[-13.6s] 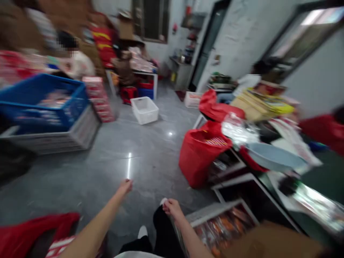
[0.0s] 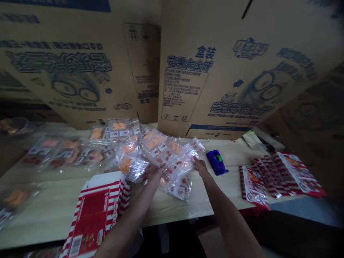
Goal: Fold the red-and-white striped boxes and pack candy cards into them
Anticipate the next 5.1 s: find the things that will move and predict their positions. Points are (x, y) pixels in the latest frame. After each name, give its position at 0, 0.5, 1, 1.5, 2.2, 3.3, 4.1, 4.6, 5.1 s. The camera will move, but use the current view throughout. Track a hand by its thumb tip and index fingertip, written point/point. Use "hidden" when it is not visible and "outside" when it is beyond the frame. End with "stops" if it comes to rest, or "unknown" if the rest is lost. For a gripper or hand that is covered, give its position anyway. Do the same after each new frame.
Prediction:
stack of flat red-and-white striped boxes: (96, 214) (100, 217) (96, 221) (101, 218) (110, 225) outside (203, 221) (221, 200) (228, 191)
right hand: (196, 154)/(196, 160) (156, 199)/(158, 197) (79, 241)/(94, 219) (95, 235)/(107, 222) (126, 229)/(120, 215) (243, 239)/(241, 239) (225, 233)/(218, 220) (244, 224)/(237, 203) (244, 223)/(235, 207)

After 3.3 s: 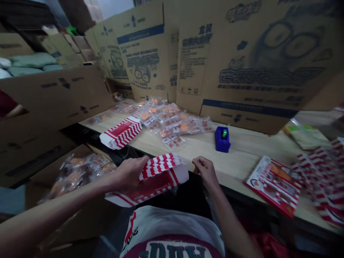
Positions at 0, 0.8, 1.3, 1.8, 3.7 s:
stack of flat red-and-white striped boxes: (150, 181) (172, 152) (193, 139) (211, 145) (130, 137)
left hand: (143, 183)/(147, 169) (167, 149)/(178, 139) (181, 143)/(177, 129) (196, 152)/(192, 138) (129, 135)/(118, 127)
right hand: (193, 159)/(195, 165) (181, 153)/(179, 141) (198, 146)/(204, 136) (206, 158)/(207, 152) (139, 150)/(143, 156)

